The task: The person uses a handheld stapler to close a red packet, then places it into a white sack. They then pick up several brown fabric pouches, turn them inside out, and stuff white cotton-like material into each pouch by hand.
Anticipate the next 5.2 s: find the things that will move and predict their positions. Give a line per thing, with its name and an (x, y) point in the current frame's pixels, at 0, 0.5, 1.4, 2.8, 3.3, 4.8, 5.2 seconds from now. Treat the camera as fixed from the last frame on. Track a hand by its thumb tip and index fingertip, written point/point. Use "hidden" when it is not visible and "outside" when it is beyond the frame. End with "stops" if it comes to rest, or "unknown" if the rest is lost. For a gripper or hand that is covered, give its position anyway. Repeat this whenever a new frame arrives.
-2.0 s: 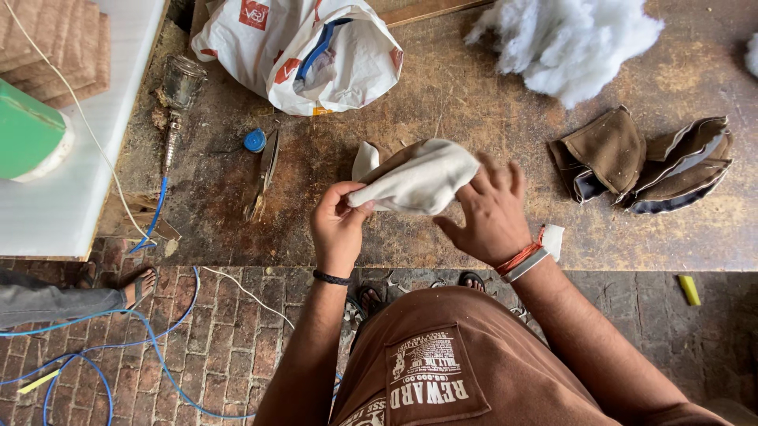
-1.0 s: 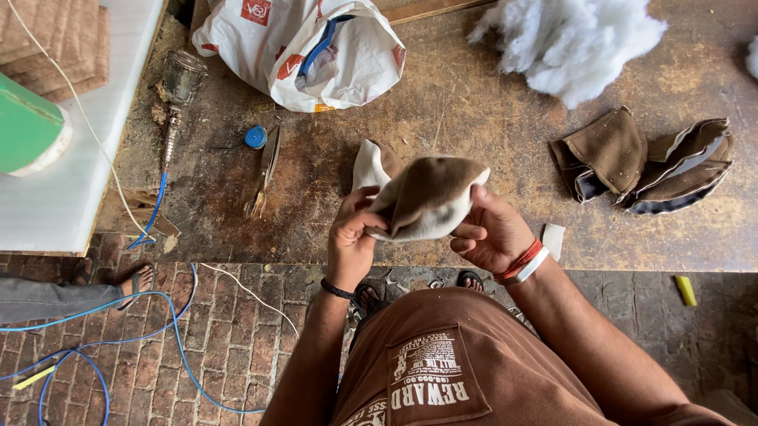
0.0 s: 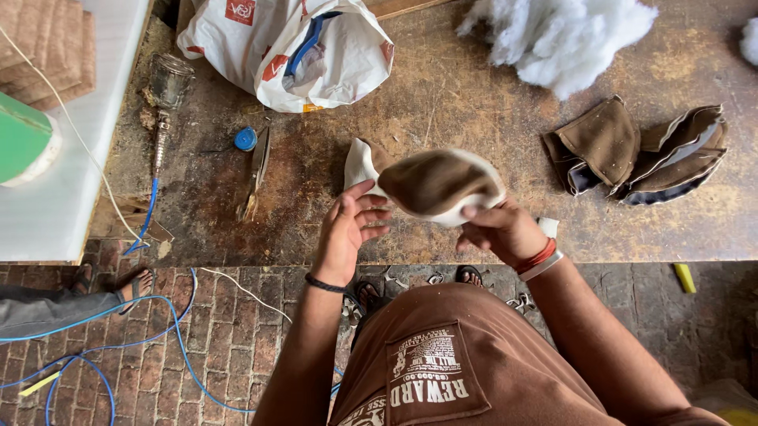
cream and brown fabric pouch: (441, 187) (493, 231) (410, 152) stops
cream and brown fabric pouch: (600, 140) (600, 140) (575, 166) (494, 181) (469, 163) (466, 191) (464, 179)
left hand: (352, 197)/(374, 187) (457, 246)/(464, 215) (552, 211)/(544, 179) (483, 204)/(471, 194) (484, 191)/(480, 196) (463, 160)/(455, 159) (452, 172)/(446, 164)
right hand: (470, 211)/(456, 201) (542, 206)/(496, 208) (606, 168)/(597, 158) (514, 207)/(506, 204) (492, 182)/(479, 177) (476, 156)/(480, 154) (474, 154)/(472, 147)

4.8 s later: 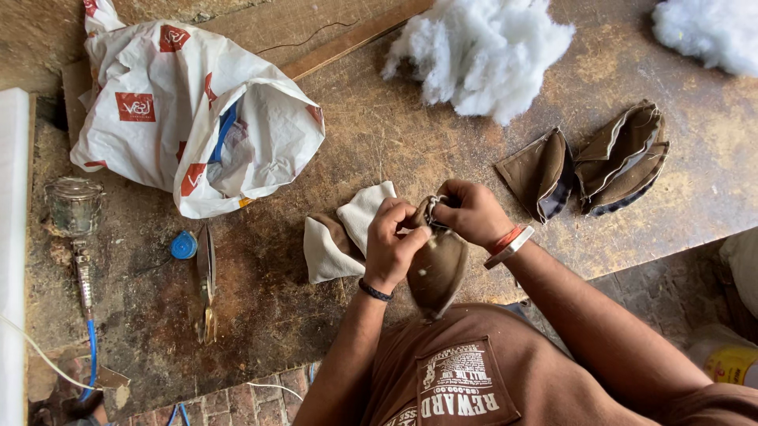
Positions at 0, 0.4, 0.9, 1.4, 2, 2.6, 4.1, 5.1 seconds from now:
cream and brown fabric pouch: (436, 260) (430, 243) (434, 223) (448, 212) (422, 219) (426, 207) (418, 212) (423, 226)
left hand: (424, 229)/(415, 229) (415, 235)/(406, 228) (420, 237)/(418, 226) (433, 220)/(428, 225) (416, 211)/(405, 223) (421, 229)/(411, 223) (421, 206)/(410, 203) (395, 205)/(394, 208)
right hand: (434, 214)/(438, 210) (432, 213)/(428, 203) (431, 212)/(433, 194) (451, 196)/(448, 169) (429, 228)/(435, 199) (434, 210)/(442, 183) (424, 225)/(423, 214) (426, 225)/(421, 227)

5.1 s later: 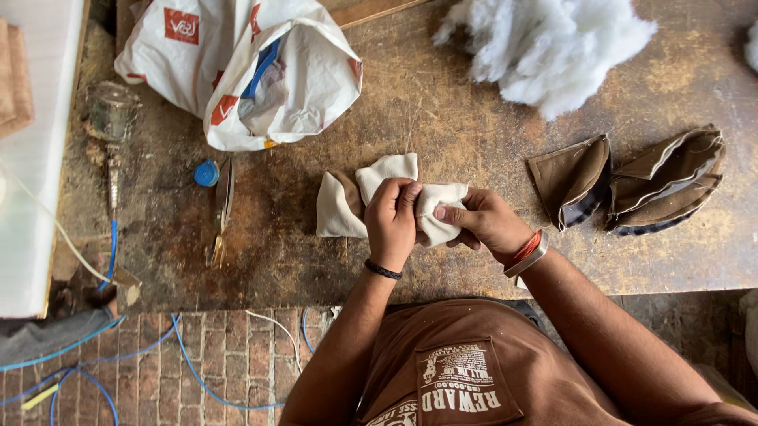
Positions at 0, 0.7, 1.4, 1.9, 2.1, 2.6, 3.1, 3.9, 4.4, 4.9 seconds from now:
cream and brown fabric pouch: (439, 212) (444, 243) (332, 318) (346, 292) (379, 249) (367, 246) (335, 246) (337, 262) (355, 245) (339, 255)
left hand: (416, 184)/(414, 187) (407, 224)/(409, 223) (301, 281)/(305, 281) (325, 289)/(322, 273) (368, 249)/(357, 243) (329, 238)/(321, 221) (297, 262)/(308, 251) (306, 269)/(310, 268) (329, 243)/(333, 238) (331, 289)/(322, 273)
right hand: (443, 211)/(437, 212) (458, 237)/(442, 236) (357, 320)/(331, 334) (376, 287)/(350, 285) (401, 241)/(381, 242) (378, 266)/(376, 264) (359, 299)/(356, 280) (360, 285)/(359, 289) (380, 261)/(367, 265) (372, 317)/(348, 286)

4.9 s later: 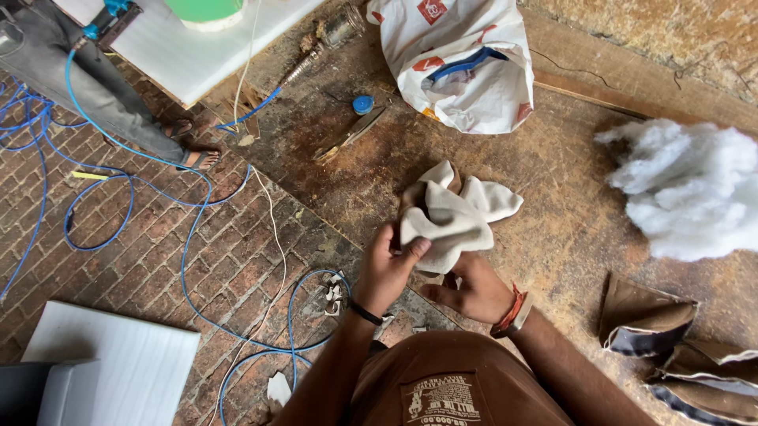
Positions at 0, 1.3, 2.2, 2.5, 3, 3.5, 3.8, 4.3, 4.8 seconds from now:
cream and brown fabric pouch: (443, 228) (443, 240) (438, 241) (447, 243) (459, 242) (436, 233) (442, 238) (455, 212) (457, 224)
left hand: (425, 242)/(417, 232) (398, 206)/(413, 227) (399, 203)/(411, 221) (402, 202)/(412, 219) (423, 201)/(428, 226) (402, 233)/(405, 230) (400, 232)/(401, 224) (418, 239)/(410, 224) (430, 291)/(431, 284)
right hand: (426, 293)/(424, 258) (432, 244)/(426, 235) (429, 261)/(427, 251) (444, 257)/(432, 236) (460, 265)/(448, 262) (451, 262)/(443, 249) (470, 263)/(448, 260) (532, 270)/(526, 267) (595, 331)/(617, 328)

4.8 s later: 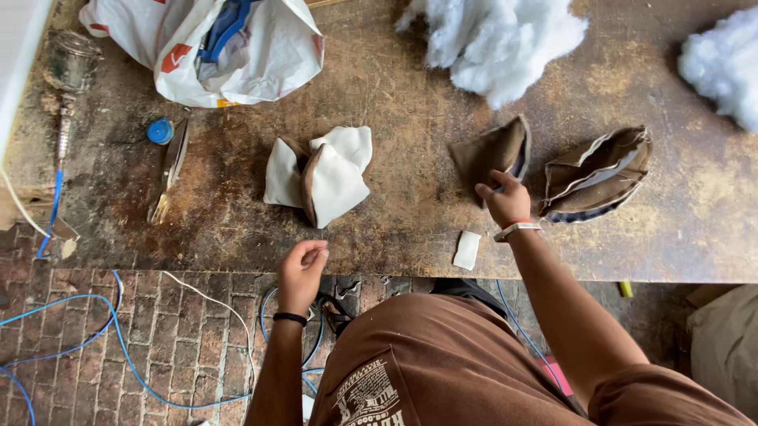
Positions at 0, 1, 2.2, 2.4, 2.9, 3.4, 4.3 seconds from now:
brown fabric pouch: (495, 156) (196, 268) (273, 307) (263, 322) (254, 312) (231, 369) (348, 310)
left hand: (327, 252)/(325, 245) (266, 264)/(259, 266) (300, 284)/(288, 281) (301, 286)/(286, 287) (302, 275)/(292, 276) (324, 283)/(312, 287) (337, 273)/(326, 255)
right hand: (477, 188)/(493, 173) (269, 265)/(268, 247) (319, 263)/(308, 262) (318, 265)/(304, 267) (305, 255)/(301, 244) (308, 247)/(309, 260) (327, 244)/(315, 260)

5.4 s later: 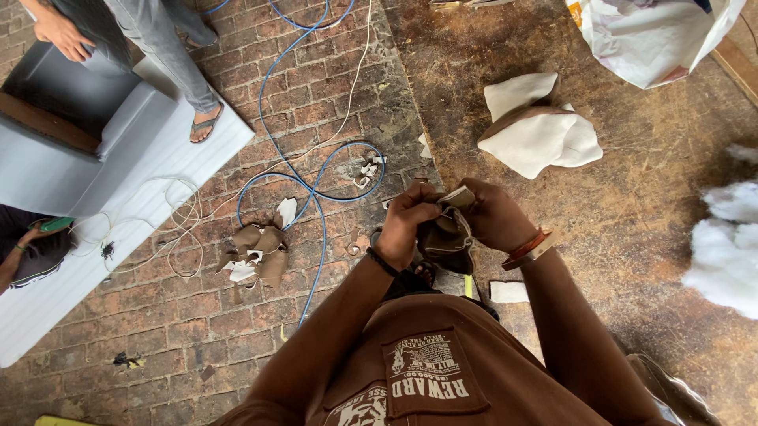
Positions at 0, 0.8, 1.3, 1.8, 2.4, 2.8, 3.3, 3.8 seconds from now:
brown fabric pouch: (448, 232) (450, 228) (443, 213) (436, 210) (415, 207) (414, 196) (406, 191) (389, 177)
left hand: (435, 213)/(436, 203) (437, 217)/(430, 213) (425, 201)/(421, 195) (420, 206)/(416, 208) (414, 197)/(403, 197) (410, 214)/(402, 207) (396, 187)/(380, 192) (374, 197)/(372, 178)
right hand: (451, 213)/(457, 201) (449, 206)/(461, 207) (453, 201)/(449, 187) (433, 190)/(447, 179) (420, 216)/(432, 188) (420, 188)/(437, 167) (412, 191)/(429, 184) (402, 164)/(415, 142)

